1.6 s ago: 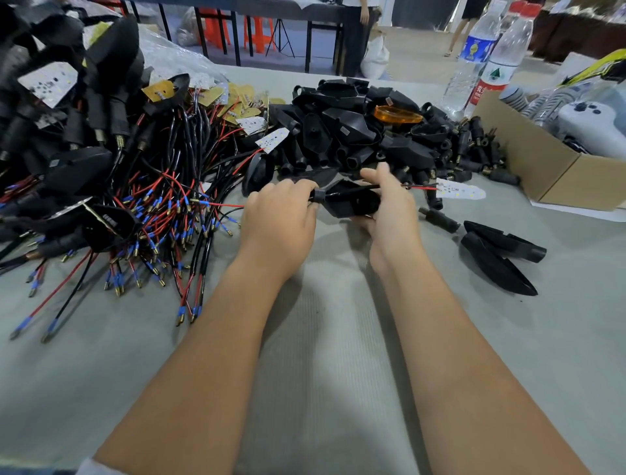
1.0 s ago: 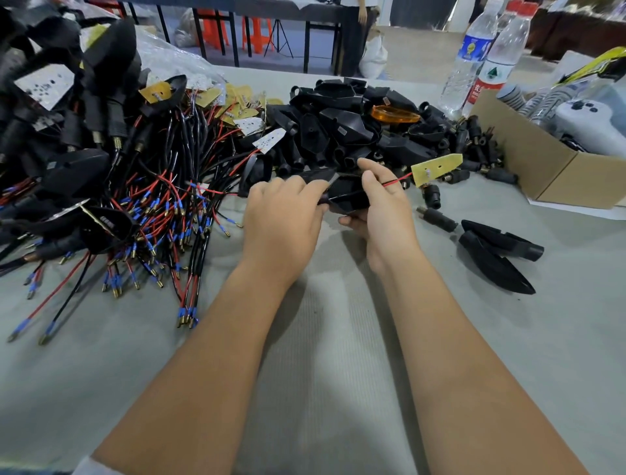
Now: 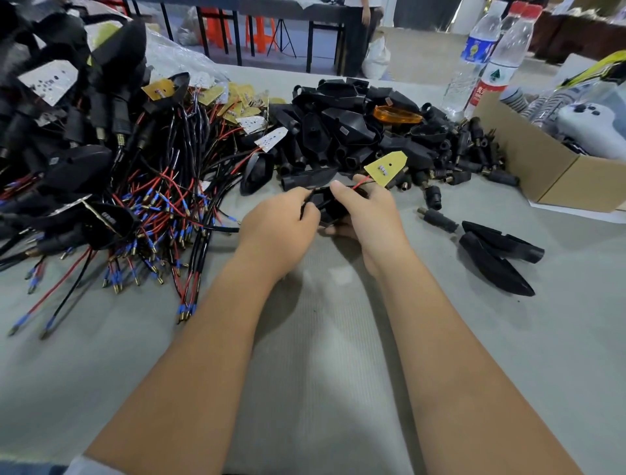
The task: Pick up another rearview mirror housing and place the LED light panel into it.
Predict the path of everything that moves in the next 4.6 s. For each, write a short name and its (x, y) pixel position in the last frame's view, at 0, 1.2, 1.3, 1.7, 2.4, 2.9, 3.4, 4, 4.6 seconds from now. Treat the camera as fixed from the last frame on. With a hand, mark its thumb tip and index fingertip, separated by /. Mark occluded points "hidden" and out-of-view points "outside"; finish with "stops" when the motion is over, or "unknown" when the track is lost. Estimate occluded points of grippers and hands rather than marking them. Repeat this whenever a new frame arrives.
black mirror housing: (327, 204) (331, 201) (333, 202) (337, 205) (337, 199) (344, 192) (358, 188) (325, 217) (311, 235)
white LED panel with wires: (385, 167) (379, 171) (380, 170) (349, 184) (344, 193) (347, 191) (360, 187) (327, 216) (311, 233)
left hand: (306, 198)/(307, 208) (298, 199)/(304, 199) (305, 200)/(310, 195) (321, 213)/(329, 189) (316, 215)/(321, 186) (324, 209)/(324, 172) (315, 197)/(307, 168) (327, 185)/(332, 180) (281, 173)/(299, 175)
right hand: (332, 185)/(333, 189) (373, 173)/(373, 173) (373, 171)/(371, 173) (347, 181)/(341, 191) (345, 188)/(347, 195) (348, 187)/(371, 167) (361, 182)/(371, 186) (310, 217)/(328, 213) (292, 239)/(313, 225)

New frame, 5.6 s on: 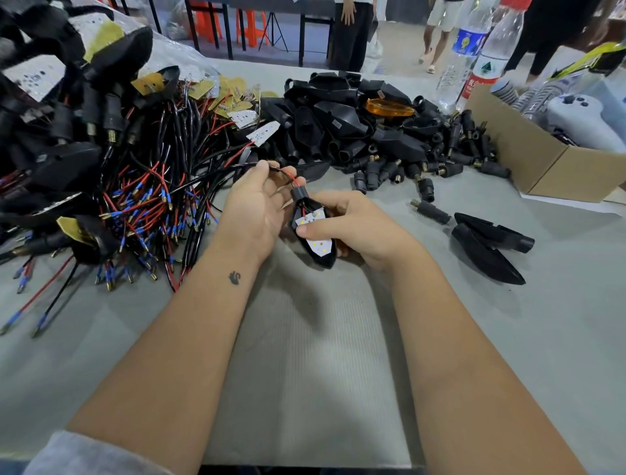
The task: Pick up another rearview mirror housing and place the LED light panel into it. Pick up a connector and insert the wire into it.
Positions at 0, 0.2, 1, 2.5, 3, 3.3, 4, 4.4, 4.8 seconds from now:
black mirror housing: (315, 233) (317, 237) (337, 292) (365, 363) (366, 358) (374, 350) (384, 430) (385, 430) (380, 429)
white LED panel with wires: (315, 232) (319, 236) (337, 307) (362, 367) (365, 362) (374, 349) (385, 439) (386, 440) (381, 437)
black cylindrical connector: (431, 212) (431, 212) hidden (340, 201) (335, 203) (344, 220) (358, 180) (369, 176) (360, 174)
left hand: (264, 163)/(280, 168) (271, 164)/(286, 167) (258, 172)/(280, 175) (211, 142)/(201, 118) (261, 157)/(281, 164) (236, 162)/(250, 156) (323, 187)/(334, 189) (336, 195)/(341, 192) (328, 192)/(333, 190)
right hand: (301, 233)/(291, 215) (301, 239)/(295, 223) (401, 196)/(409, 189) (318, 196)/(321, 212) (306, 200)/(307, 215) (326, 198)/(317, 192) (352, 163)/(351, 158) (375, 158)/(374, 148) (366, 163)/(362, 163)

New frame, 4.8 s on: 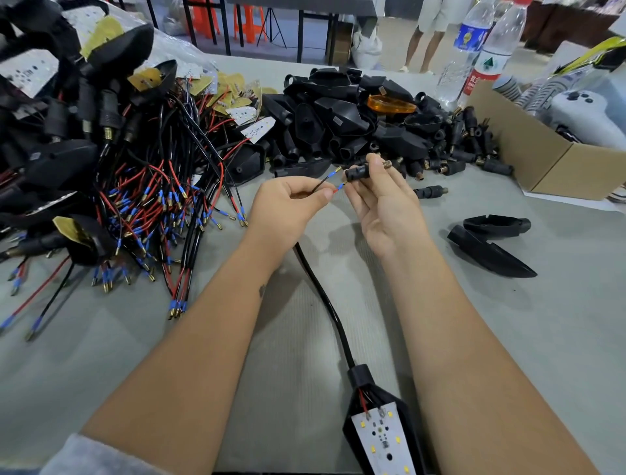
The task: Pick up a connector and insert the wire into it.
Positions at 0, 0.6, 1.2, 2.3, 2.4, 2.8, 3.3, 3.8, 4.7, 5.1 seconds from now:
black mirror housing: (382, 431) (365, 421) (367, 427) (358, 426) (359, 426) (356, 417) (355, 415) (353, 400) (353, 408) (355, 415)
white LED panel with wires: (383, 440) (367, 430) (368, 434) (360, 435) (359, 435) (357, 428) (356, 426) (353, 405) (354, 413) (355, 423)
black cylindrical connector: (362, 172) (350, 176) (348, 178) (344, 185) (346, 184) (338, 188) (343, 186) (349, 178) (340, 179) (341, 181)
left hand: (329, 190)/(334, 189) (310, 180)/(315, 178) (322, 186)/(314, 185) (323, 187)/(310, 192) (320, 192)/(316, 193) (319, 199)/(312, 183) (285, 162)/(303, 163) (305, 189)/(315, 191) (304, 182)/(313, 185) (305, 183)/(314, 190)
right hand: (368, 161)/(363, 161) (357, 162)/(351, 169) (351, 161)/(349, 169) (343, 161)/(338, 179) (347, 161)/(341, 179) (347, 157)/(327, 179) (367, 164)/(342, 172) (378, 166)/(350, 167) (367, 160)/(341, 161) (367, 161)/(340, 165)

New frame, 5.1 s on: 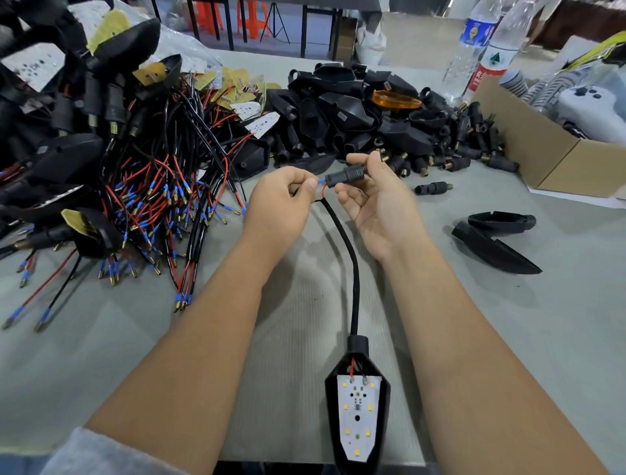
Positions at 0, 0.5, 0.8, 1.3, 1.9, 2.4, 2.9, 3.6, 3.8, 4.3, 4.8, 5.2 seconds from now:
black cylindrical connector: (345, 175) (348, 176) (345, 179) (354, 175) (341, 177) (338, 179) (338, 177) (338, 179) (340, 177) (350, 180) (348, 179) (359, 176)
left hand: (310, 178)/(319, 184) (316, 176)/(323, 182) (313, 180)/(319, 184) (308, 170)/(314, 173) (312, 173)/(318, 176) (316, 178)/(324, 182) (314, 184)/(319, 180) (319, 197)/(321, 201) (322, 191)/(327, 188) (330, 196)/(337, 197) (338, 198)/(327, 186) (342, 197)/(340, 191)
right hand: (372, 155)/(345, 160) (374, 157)/(348, 161) (369, 159)/(344, 165) (379, 159)/(352, 162) (366, 158)/(341, 163) (335, 173)/(339, 168) (336, 171)/(343, 166) (335, 173)/(343, 168) (340, 168)/(344, 166) (350, 164)/(350, 168) (372, 149)/(343, 165) (386, 153)/(365, 159)

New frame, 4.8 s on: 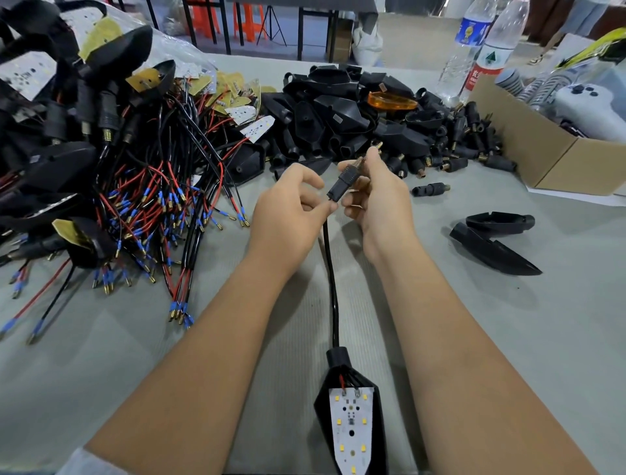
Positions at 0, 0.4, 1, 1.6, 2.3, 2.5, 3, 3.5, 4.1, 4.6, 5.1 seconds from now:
black mirror housing: (350, 418) (351, 415) (291, 362) (280, 356) (283, 356) (283, 352) (287, 349) (283, 351) (281, 355) (280, 351) (281, 358)
white LED panel with wires: (351, 429) (351, 425) (289, 363) (277, 356) (281, 356) (282, 351) (285, 349) (284, 354) (281, 357) (279, 353) (279, 373)
black cylindrical connector: (344, 182) (355, 180) (347, 181) (353, 182) (344, 186) (343, 186) (328, 181) (324, 184) (318, 184) (317, 188) (324, 195)
left hand: (334, 202)/(322, 190) (339, 201)/(336, 195) (322, 194)/(330, 195) (325, 189)/(330, 195) (318, 194)/(322, 203) (308, 194)/(321, 198) (299, 190)/(306, 191) (303, 193)/(310, 180) (312, 184)/(316, 201) (312, 185)/(315, 203) (317, 190)/(316, 220)
right hand: (368, 152)/(339, 168) (382, 156)/(361, 162) (388, 157)/(367, 162) (397, 162)/(378, 173) (360, 164)/(346, 176) (362, 164)/(349, 177) (334, 163)/(324, 178) (324, 163)/(327, 186) (347, 159)/(327, 169) (342, 169)/(334, 170) (349, 166)/(340, 171)

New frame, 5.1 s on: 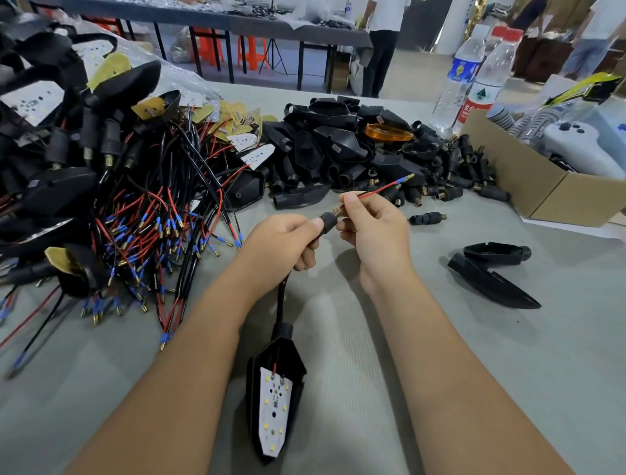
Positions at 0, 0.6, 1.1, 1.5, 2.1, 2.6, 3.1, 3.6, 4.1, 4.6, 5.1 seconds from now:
black mirror housing: (276, 394) (277, 392) (282, 346) (280, 331) (290, 305) (292, 302) (292, 294) (285, 267) (279, 272) (273, 292) (279, 277)
white LED panel with wires: (274, 410) (276, 404) (281, 344) (281, 330) (289, 305) (290, 303) (291, 296) (281, 275) (274, 275) (269, 300) (283, 275)
black cylindrical connector: (323, 223) (326, 221) (351, 210) (343, 214) (351, 211) (333, 221) (342, 217) (343, 210) (338, 217) (316, 236) (326, 230)
left hand: (316, 218)/(315, 249) (320, 216)/(324, 245) (323, 238)/(324, 252) (323, 228)/(329, 241) (324, 242)/(327, 252) (322, 243)/(325, 249) (323, 251)/(330, 261) (321, 246)/(324, 226) (320, 239)/(331, 227) (321, 226)/(330, 248) (312, 245)/(329, 226)
right hand: (348, 196)/(340, 200) (330, 200)/(323, 204) (361, 188)/(348, 198) (359, 190)/(342, 200) (364, 191)/(351, 196) (340, 194)/(330, 207) (348, 192)/(341, 206) (369, 185)/(352, 194) (367, 192)/(354, 204) (340, 192)/(332, 209) (373, 192)/(359, 202)

